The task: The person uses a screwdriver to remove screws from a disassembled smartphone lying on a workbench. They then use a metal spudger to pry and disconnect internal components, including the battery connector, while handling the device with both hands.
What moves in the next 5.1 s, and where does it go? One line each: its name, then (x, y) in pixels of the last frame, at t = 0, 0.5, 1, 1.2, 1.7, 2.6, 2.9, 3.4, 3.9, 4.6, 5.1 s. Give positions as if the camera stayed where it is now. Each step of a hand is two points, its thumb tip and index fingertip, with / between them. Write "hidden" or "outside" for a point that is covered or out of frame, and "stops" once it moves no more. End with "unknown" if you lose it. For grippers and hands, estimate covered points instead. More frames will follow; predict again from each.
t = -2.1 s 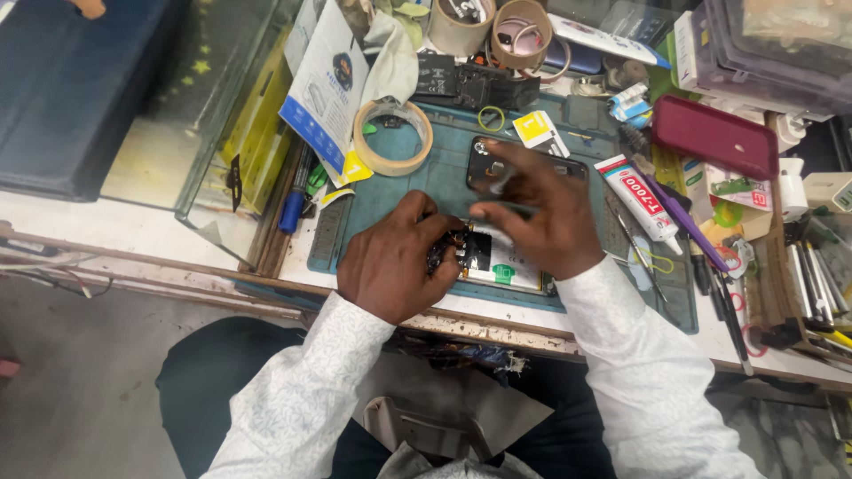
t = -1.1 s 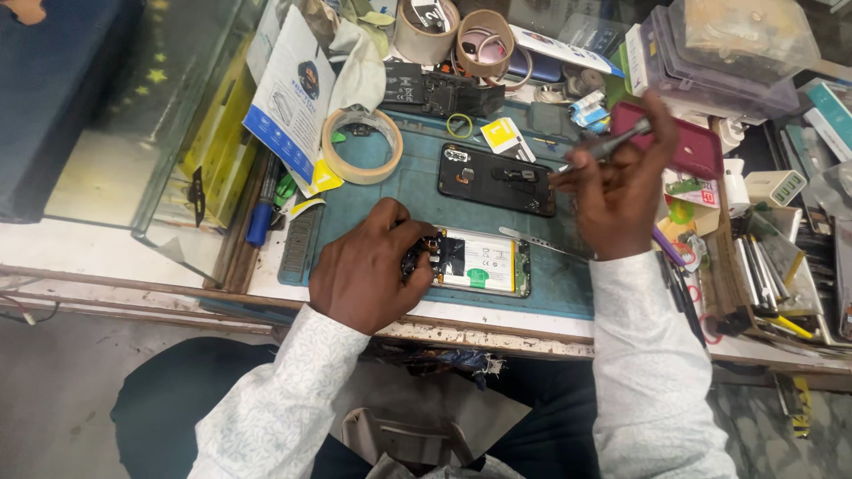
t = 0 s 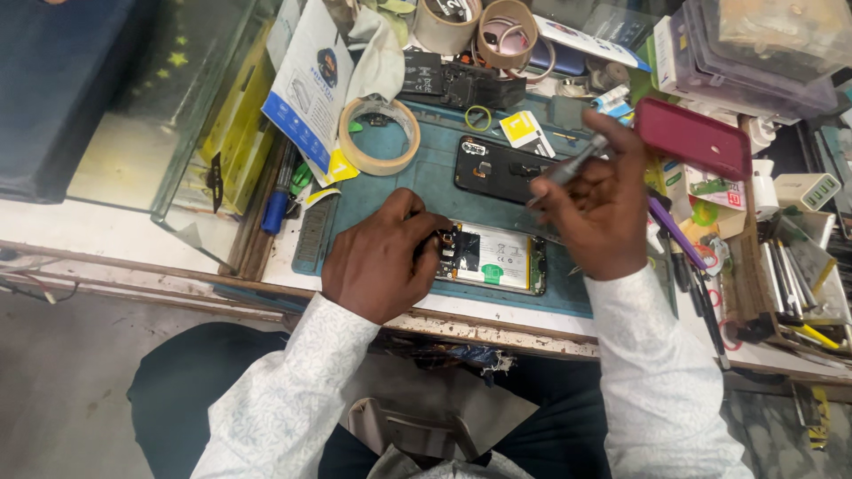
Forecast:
grey precision screwdriver: (567, 169) (495, 211) (482, 220) (481, 220) (483, 225) (481, 249) (489, 257) (479, 253) (480, 248) (478, 251) (573, 208)
opened smartphone with exposed white battery: (483, 258) (474, 258) (470, 259) (469, 260) (469, 263) (468, 261) (466, 259) (466, 257) (464, 257) (465, 255) (480, 256)
left hand: (433, 247)/(444, 229) (437, 267)/(449, 226) (438, 267)/(447, 227) (438, 266)/(447, 226) (439, 267)/(448, 226) (440, 264)/(446, 223) (440, 265)/(443, 219) (439, 266)/(442, 225) (441, 264)/(444, 223) (441, 266)/(446, 224) (443, 271)/(444, 227)
right hand: (540, 187)/(592, 118) (479, 235)/(507, 157) (463, 241)/(485, 167) (462, 241)/(483, 168) (466, 249)/(491, 171) (478, 265)/(478, 216) (490, 269)/(498, 221) (472, 271)/(479, 223) (468, 263)/(478, 210) (459, 268)/(477, 217) (534, 225)/(592, 172)

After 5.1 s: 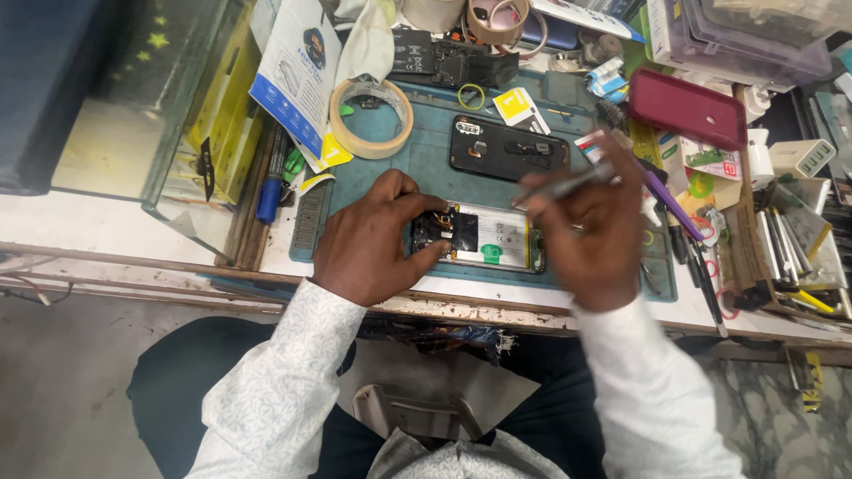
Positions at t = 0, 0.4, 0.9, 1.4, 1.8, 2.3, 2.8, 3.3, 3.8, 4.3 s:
grey precision screwdriver: (570, 184) (604, 129) (591, 143) (592, 141) (591, 140) (602, 142) (507, 169) (493, 178) (492, 180) (484, 187)
left hand: (441, 254)/(440, 209) (447, 262)/(441, 208) (449, 261)/(441, 206) (448, 263)/(440, 208) (447, 263)/(439, 205) (446, 264)/(441, 207) (443, 256)/(444, 209) (441, 247)/(443, 221) (438, 240)/(435, 230) (432, 241)/(429, 233)
right hand: (531, 203)/(589, 146) (579, 138)/(637, 89) (571, 151)/(623, 94) (571, 152)/(620, 97) (570, 152)/(617, 98) (584, 141)/(630, 92) (489, 174)/(521, 119) (475, 184)/(507, 133) (473, 189)/(507, 135) (462, 205)/(501, 140)

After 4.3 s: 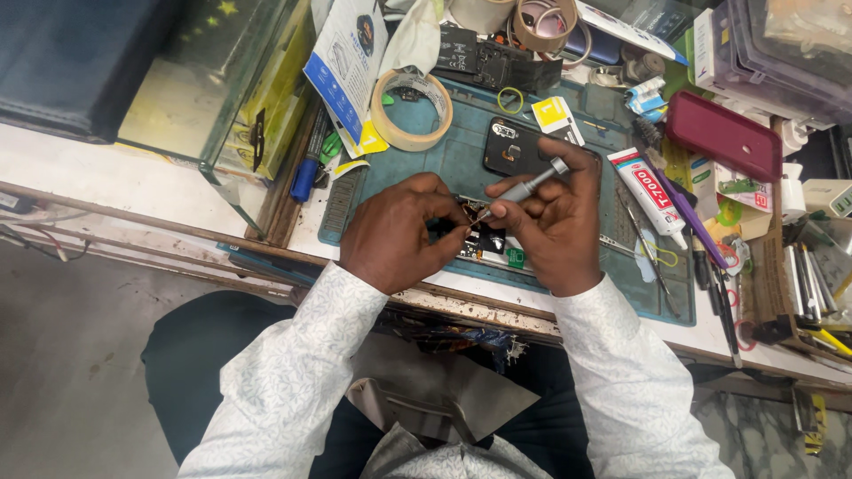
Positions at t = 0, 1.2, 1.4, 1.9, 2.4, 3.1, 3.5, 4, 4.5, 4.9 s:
grey precision screwdriver: (520, 190) (524, 193) (517, 200) (497, 206) (494, 206) (493, 208) (487, 216) (488, 214) (477, 225) (473, 234)
left hand: (463, 238)/(460, 230) (455, 220)/(455, 210) (450, 210)/(449, 202) (439, 219)/(437, 208) stops
right hand: (495, 205)/(543, 144) (500, 206)/(551, 144) (493, 216)/(537, 150) (476, 223)/(505, 158) (473, 223)/(501, 154) (473, 225)/(500, 156) (465, 241)/(492, 175) (466, 236)/(491, 170) (464, 244)/(467, 187) (461, 243)/(465, 186)

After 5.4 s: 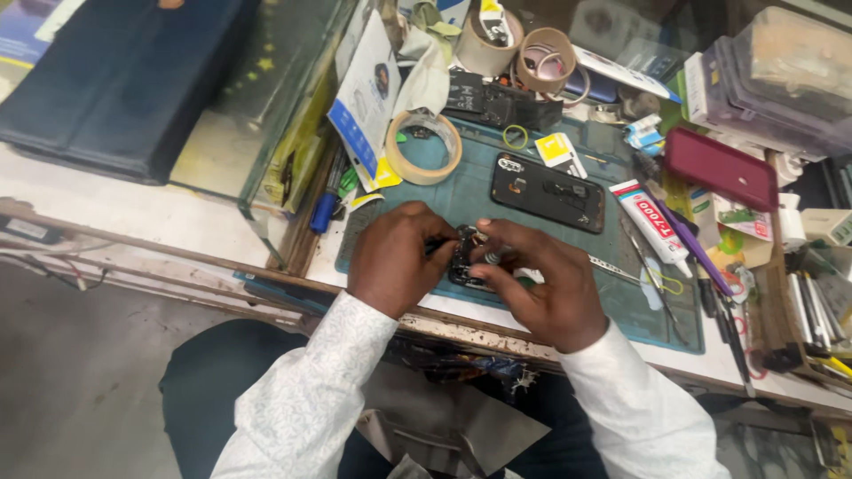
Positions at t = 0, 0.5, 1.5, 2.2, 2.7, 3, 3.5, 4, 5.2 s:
grey precision screwdriver: (490, 255) (491, 260) (504, 257) (523, 238) (525, 240) (527, 241) (525, 239) (521, 242) (510, 195)
left hand: (453, 249)/(450, 241) (452, 248)/(451, 238) (452, 247)/(451, 240) (465, 255)/(464, 248) (467, 257)/(466, 249) (470, 255)/(466, 248) (466, 254)/(463, 249) (468, 259)/(466, 252) (465, 267)/(451, 243)
right hand: (478, 268)/(488, 210) (473, 279)/(483, 219) (490, 275)/(509, 216) (517, 247)/(557, 202) (520, 249)/(557, 211) (524, 248)/(562, 213) (523, 248)/(557, 211) (510, 252)/(549, 215) (497, 209)/(517, 159)

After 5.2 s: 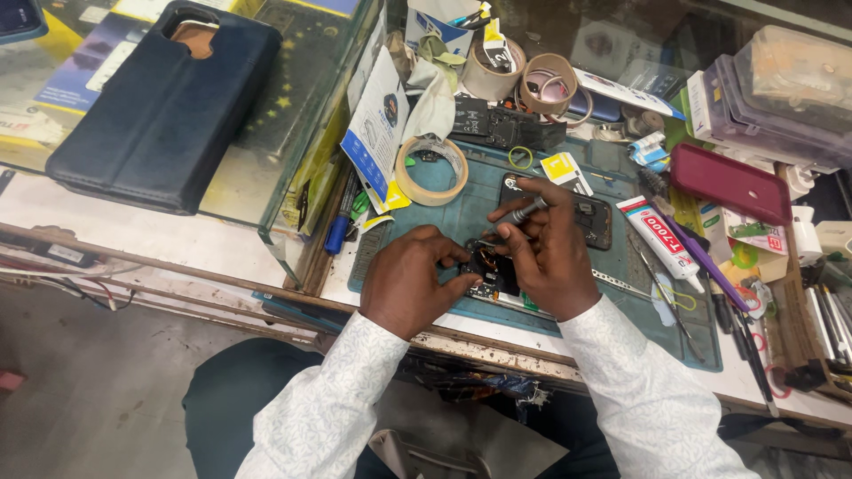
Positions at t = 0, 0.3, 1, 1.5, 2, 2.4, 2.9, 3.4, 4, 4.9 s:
grey precision screwdriver: (516, 216) (505, 213) (496, 212) (502, 211) (497, 216) (484, 220) (661, 202) (631, 226) (634, 235) (638, 248)
opened smartphone with exposed white battery: (509, 282) (511, 282) (511, 281) (514, 279) (515, 282) (509, 288) (523, 283) (523, 285) (523, 286) (534, 283)
small black speaker module: (582, 208) (582, 208) (582, 208) (582, 208) (582, 208) (582, 208) (582, 208) (582, 208) (578, 206) (635, 278)
left hand: (475, 285)/(461, 262) (475, 285)/(461, 262) (473, 283)/(458, 261) (471, 283)/(460, 262) (476, 284)/(460, 262) (477, 287)/(462, 262) (477, 284)/(461, 263) (474, 284)/(459, 264) (473, 285)/(460, 266) (509, 291)/(503, 256)
right hand: (505, 228)/(522, 181) (495, 233)/(502, 181) (479, 225)/(493, 174) (484, 225)/(496, 171) (483, 232)/(497, 172) (479, 235)/(487, 180) (649, 212)/(683, 167) (621, 233)/(633, 199) (585, 215)/(581, 204) (634, 293)/(631, 278)

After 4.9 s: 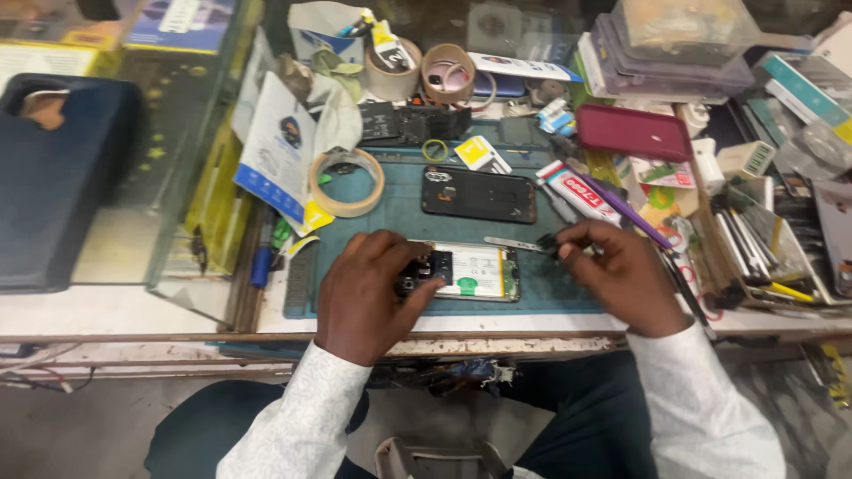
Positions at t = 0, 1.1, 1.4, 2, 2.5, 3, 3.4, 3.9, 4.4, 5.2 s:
opened smartphone with exposed white battery: (458, 271) (484, 263) (481, 355) (471, 383) (464, 381) (461, 382) (465, 380) (472, 384) (472, 388) (479, 394)
small black speaker module: (549, 245) (575, 256) (561, 288) (476, 333) (463, 332) (460, 337) (472, 339) (482, 343) (482, 347) (508, 350)
left hand: (436, 285)/(423, 253) (504, 256)/(486, 226) (492, 323)/(484, 295) (476, 344)/(475, 326) (468, 339)/(467, 331) (455, 328)/(457, 338) (453, 328)/(461, 338) (461, 334)/(464, 344) (467, 345)/(468, 348) (494, 375)/(484, 342)
right hand: (561, 256)/(556, 243) (570, 281)/(567, 257) (569, 305)/(565, 284) (513, 344)/(505, 329) (504, 343)/(495, 330) (495, 345)/(490, 326) (514, 343)/(504, 320) (513, 352)/(504, 339) (506, 363)/(507, 361) (518, 363)/(513, 353)

